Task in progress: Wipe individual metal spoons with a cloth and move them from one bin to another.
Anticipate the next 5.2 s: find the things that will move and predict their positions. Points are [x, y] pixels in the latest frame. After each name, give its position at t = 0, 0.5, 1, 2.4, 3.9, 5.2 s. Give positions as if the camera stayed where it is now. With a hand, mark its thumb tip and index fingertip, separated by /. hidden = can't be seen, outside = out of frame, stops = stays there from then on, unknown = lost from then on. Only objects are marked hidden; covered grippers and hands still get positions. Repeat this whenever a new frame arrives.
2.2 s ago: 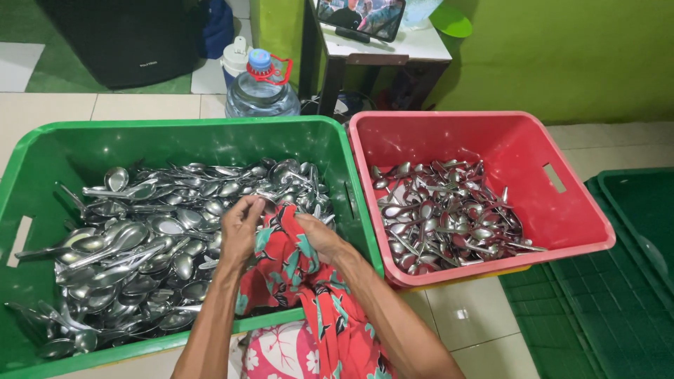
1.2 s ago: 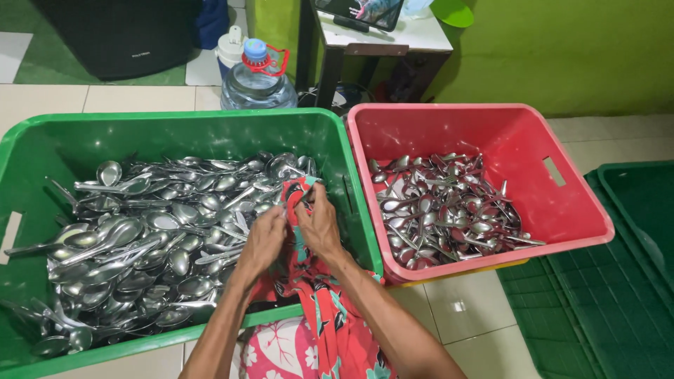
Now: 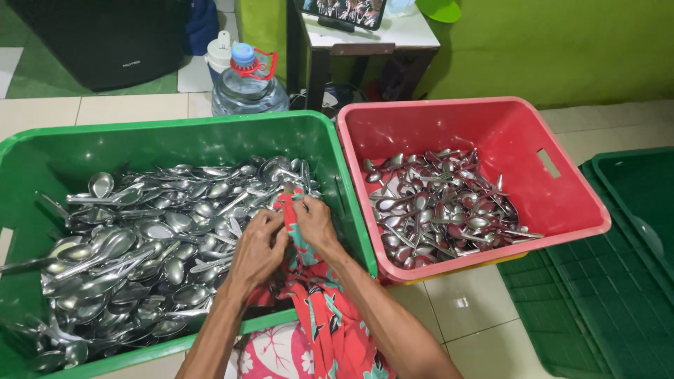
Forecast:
red floral cloth: [311, 282] [304, 277] [297, 290] [287, 258] [309, 290] [310, 287]
metal spoon: [288, 197] [239, 218] [265, 143] hidden hidden hidden
left hand: [287, 232]/[291, 225] [230, 203]/[235, 207] [233, 163]/[236, 154] [235, 192]/[249, 194] [207, 237]/[210, 229] [227, 210]/[232, 211]
right hand: [296, 205]/[298, 214] [268, 245]/[279, 252] [259, 246]/[265, 247] [321, 198]/[284, 170] [297, 200]/[298, 195] [276, 204]/[277, 187]

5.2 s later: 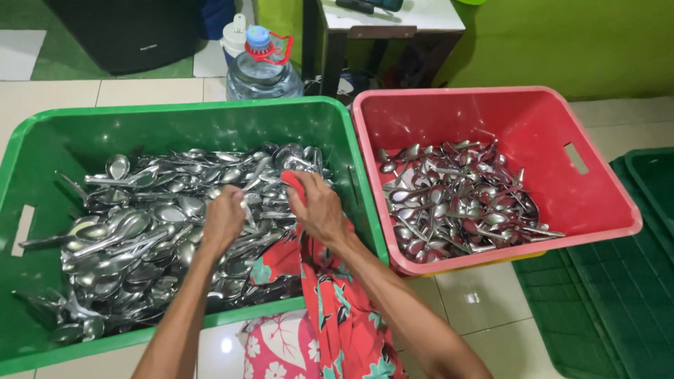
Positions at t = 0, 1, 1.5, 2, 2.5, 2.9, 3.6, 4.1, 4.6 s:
metal spoon: [245, 208] [265, 201] [279, 191] [307, 169] [288, 177] [247, 185] [279, 197] stops
left hand: [241, 196]/[245, 197] [264, 211]/[264, 205] [267, 213]/[266, 210] [289, 222]/[263, 194] [261, 199]/[266, 192] [247, 194]/[264, 202] [264, 213]/[278, 223] [263, 216]/[273, 210] [273, 212]/[282, 219]
right hand: [290, 191]/[291, 174] [273, 200]/[268, 183] [303, 185]/[306, 164] [285, 183]/[293, 194] [275, 199]/[285, 205] [270, 220]/[272, 217] [298, 192]/[302, 185] [297, 195]/[299, 184] [291, 184]/[291, 175]

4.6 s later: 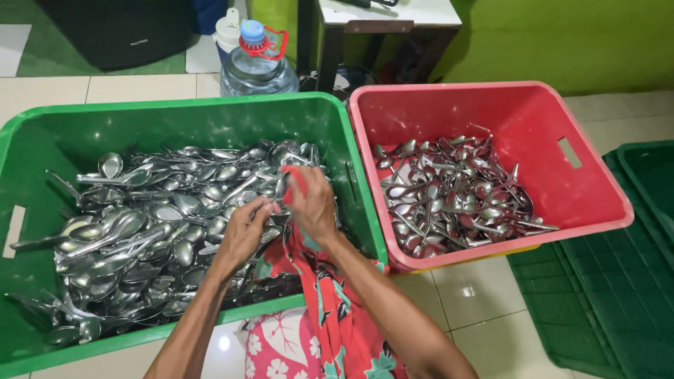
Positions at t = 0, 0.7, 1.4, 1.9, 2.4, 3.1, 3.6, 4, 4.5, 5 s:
metal spoon: [278, 196] [271, 192] [266, 198] [281, 212] [254, 210] [243, 200] [192, 192] [358, 105] hidden hidden
left hand: [269, 208]/[279, 214] [260, 202]/[270, 200] [262, 196]/[270, 193] [257, 192]/[260, 194] [250, 192]/[257, 187] [228, 189]/[227, 186] [158, 196]/[155, 186] [307, 135]/[311, 116] [299, 174]/[305, 174] [273, 228]/[271, 225]
right hand: [287, 178]/[287, 169] [280, 190]/[274, 176] [268, 197]/[269, 184] [277, 200]/[283, 209] [260, 203]/[256, 179] [265, 217]/[275, 212] [276, 227]/[272, 218] [270, 232]/[270, 222] [295, 182]/[298, 170] [316, 171]/[319, 163]

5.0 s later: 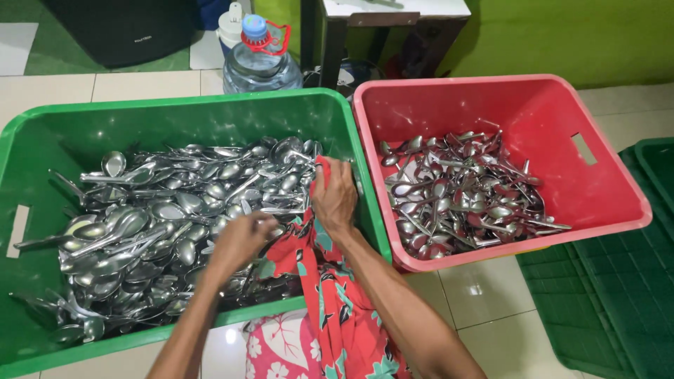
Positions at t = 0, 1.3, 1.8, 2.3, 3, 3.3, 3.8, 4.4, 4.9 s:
metal spoon: hidden hidden [266, 206] [279, 198] [268, 205] [276, 196] [274, 194] [285, 212] [273, 225]
left hand: [276, 225]/[273, 222] [246, 198]/[244, 195] [264, 214]/[271, 223] [260, 215]/[269, 225] [259, 214]/[264, 215] [267, 217]/[269, 218] [256, 212]/[266, 213] [286, 230]/[284, 212] [248, 202]/[248, 202]
right hand: [319, 168]/[322, 160] [298, 178]/[300, 167] [272, 197]/[268, 186] [308, 175]/[305, 169] [276, 201]/[273, 191] [295, 182]/[296, 177] [285, 187]/[283, 177] [278, 203]/[288, 196] [267, 225]/[263, 214]

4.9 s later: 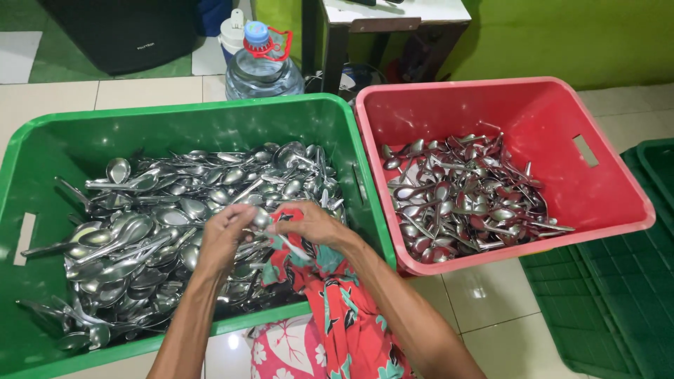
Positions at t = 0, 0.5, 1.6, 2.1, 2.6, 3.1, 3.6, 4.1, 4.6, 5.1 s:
metal spoon: [278, 233] [261, 207] [276, 218] [274, 205] [264, 218] [264, 219] [247, 207] [266, 214] [271, 214] [254, 164]
left hand: [253, 209]/[254, 210] [248, 209]/[244, 216] [241, 214]/[250, 226] [255, 217]/[254, 229] [259, 214]/[258, 226] [248, 211]/[246, 222] [255, 210]/[265, 216] [261, 217]/[273, 232] [265, 227]/[272, 219] [260, 188]/[256, 169]
right hand: [273, 232]/[269, 221] [283, 203]/[275, 189] [306, 188]/[308, 174] [305, 195]/[298, 178] [272, 238]/[273, 214] [280, 224]/[289, 214] [264, 230]/[272, 224] [271, 216]/[275, 211] [279, 206]/[276, 198] [285, 204]/[285, 204]

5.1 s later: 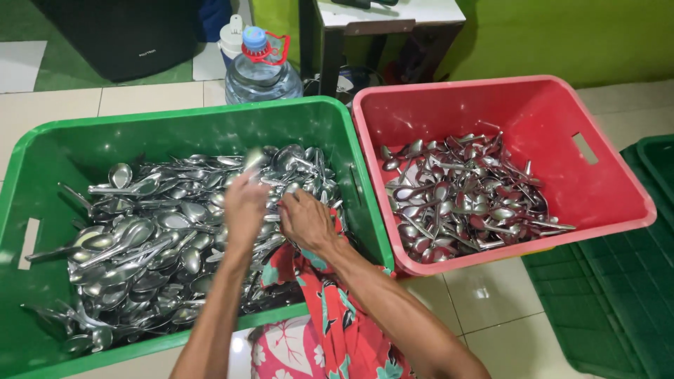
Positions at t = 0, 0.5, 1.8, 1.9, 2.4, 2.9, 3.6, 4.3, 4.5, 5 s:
metal spoon: hidden hidden hidden hidden [285, 211] [281, 221] [283, 226] [287, 226] [280, 238] [278, 246]
left hand: [259, 190]/[254, 171] [336, 205]/[340, 193] [244, 195]/[241, 193] [244, 207]/[240, 206] [277, 229]/[280, 232] [275, 236]/[279, 241] [274, 238]/[281, 244] [281, 241]/[285, 246] [272, 230]/[295, 237] [270, 231]/[281, 235]
right hand: [284, 206]/[284, 206] [317, 202]/[315, 189] [286, 213]/[290, 208] [291, 205]/[295, 201] [297, 195]/[296, 187] [293, 204]/[291, 195] [295, 199]/[296, 195] [299, 195]/[301, 187] [295, 193]/[297, 187] [281, 203]/[281, 192]

